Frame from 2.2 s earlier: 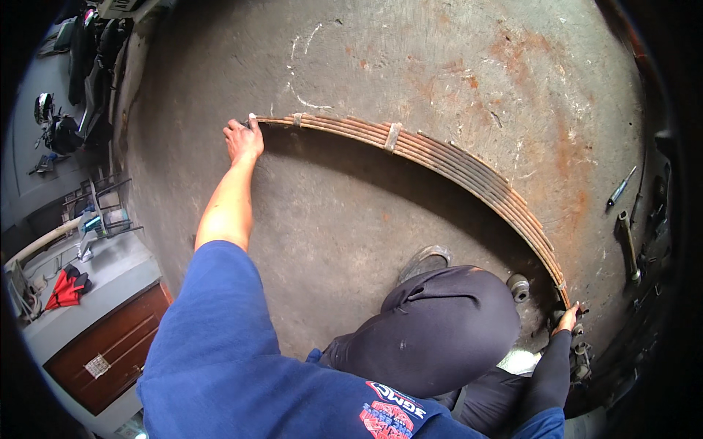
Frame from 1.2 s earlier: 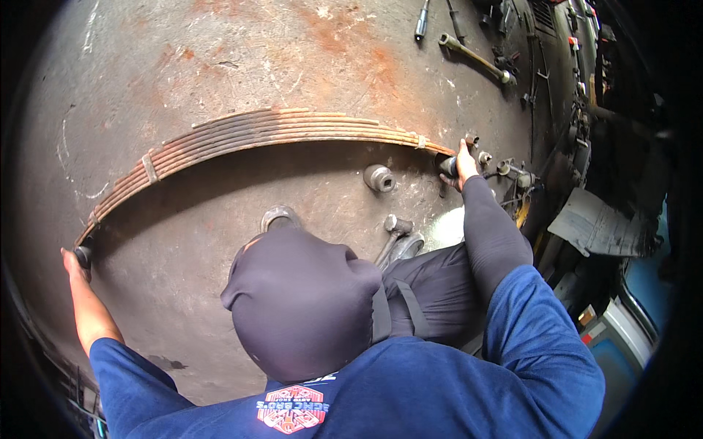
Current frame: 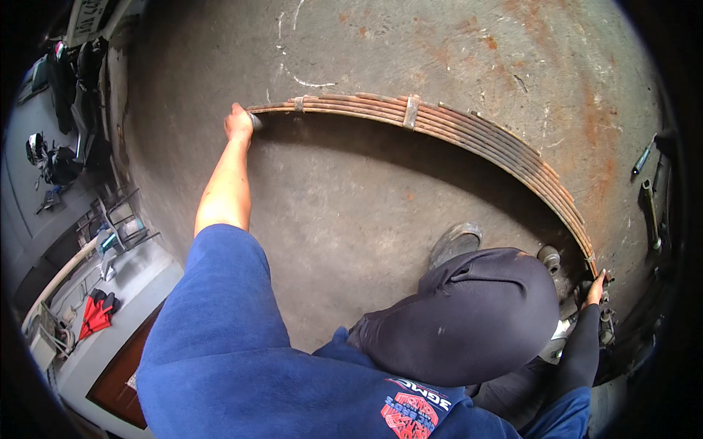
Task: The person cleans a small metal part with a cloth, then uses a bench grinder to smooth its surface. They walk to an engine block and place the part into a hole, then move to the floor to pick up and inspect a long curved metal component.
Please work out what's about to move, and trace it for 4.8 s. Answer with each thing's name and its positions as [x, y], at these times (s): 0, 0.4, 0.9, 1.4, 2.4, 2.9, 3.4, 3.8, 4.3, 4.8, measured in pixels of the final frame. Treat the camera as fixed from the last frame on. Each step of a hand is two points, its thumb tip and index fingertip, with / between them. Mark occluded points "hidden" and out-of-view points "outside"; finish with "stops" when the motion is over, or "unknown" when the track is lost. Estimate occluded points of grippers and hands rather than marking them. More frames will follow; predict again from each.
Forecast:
long curved rusty leaf spring: [489, 138] [488, 138] [446, 107] [599, 402] stops
left hand: [236, 102]/[240, 116] [231, 101]/[232, 115] [279, 84]/[248, 83] unknown
right hand: [606, 268]/[595, 277] [597, 264]/[585, 268] [623, 274]/[630, 273] [538, 318]/[551, 292] [551, 275]/[556, 253] [552, 278]/[560, 254] [554, 295]/[572, 260] [554, 299]/[572, 267] stops

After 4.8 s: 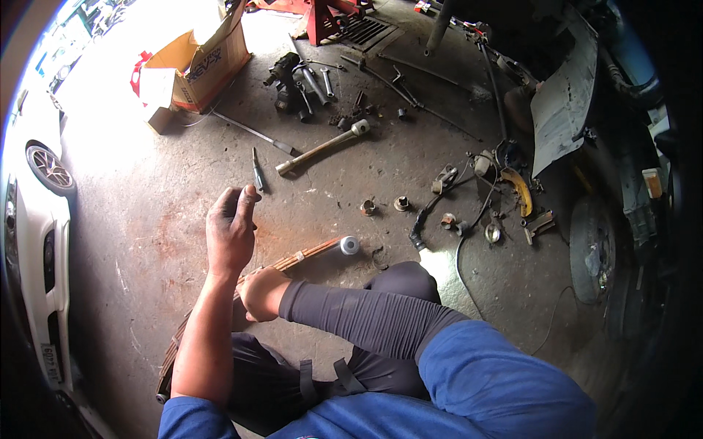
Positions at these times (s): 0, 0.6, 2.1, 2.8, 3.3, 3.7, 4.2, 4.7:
right hand: [252, 315]/[251, 293] [253, 313]/[247, 294] [252, 316]/[253, 298] [251, 314]/[249, 296] [253, 315]/[246, 296] [254, 316]/[246, 291] [253, 319]/[256, 300] [252, 286]/[257, 271]

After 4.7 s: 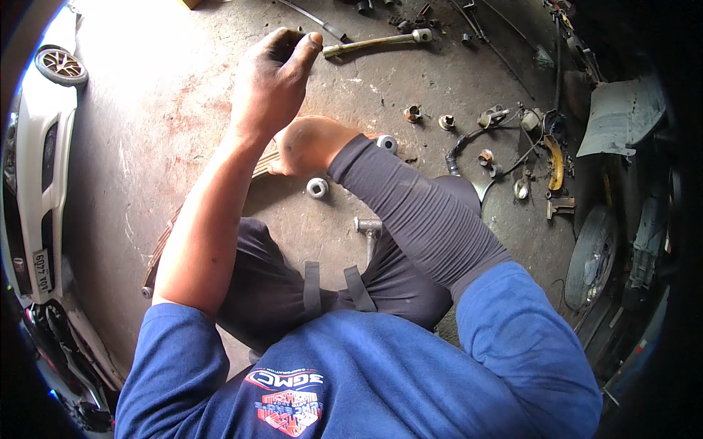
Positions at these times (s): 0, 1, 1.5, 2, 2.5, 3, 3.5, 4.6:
long curved rusty leaf spring: [264, 165] [264, 165] [264, 165] [264, 165] [264, 165] [264, 165] [264, 165] [245, 175]
left hand: [320, 37]/[310, 49] [321, 45]/[312, 62] [316, 45]/[311, 58] [321, 43]/[313, 63] [326, 44]/[315, 60] [322, 46]/[316, 61] [266, 27]/[269, 25] [211, 204]/[200, 184]
right hand: [275, 164]/[284, 148] [274, 183]/[275, 166] [270, 184]/[272, 169] [264, 188]/[272, 168] [269, 186]/[272, 171] [264, 192]/[271, 171] [264, 159]/[272, 136] [376, 166]/[384, 139]

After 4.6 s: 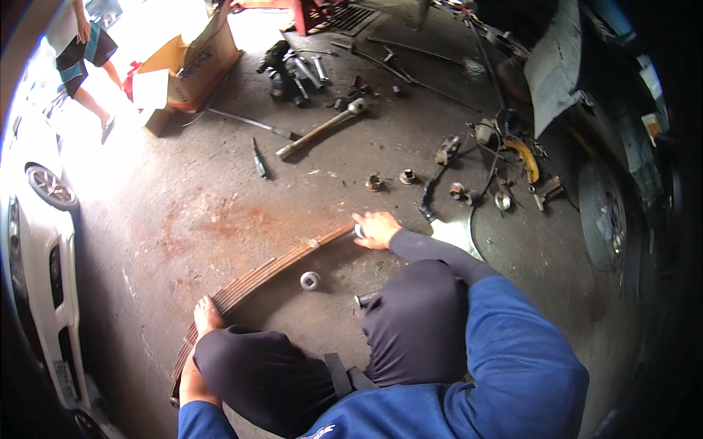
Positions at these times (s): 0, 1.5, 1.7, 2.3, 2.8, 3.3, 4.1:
long curved rusty leaf spring: [244, 285] [262, 316] [263, 313] [249, 300] [249, 291] [242, 292] [248, 288]
left hand: [221, 317]/[206, 301] [215, 339]/[209, 329] [214, 337]/[208, 321] [220, 329]/[213, 310] [217, 324]/[216, 301] [206, 312]/[196, 283] [230, 296]/[206, 283]
right hand: [358, 243]/[358, 216] [398, 299]/[397, 272] [403, 296]/[402, 268] [411, 283]/[410, 254] [407, 272]/[405, 240] [386, 229]/[396, 225] [385, 226]/[402, 225]

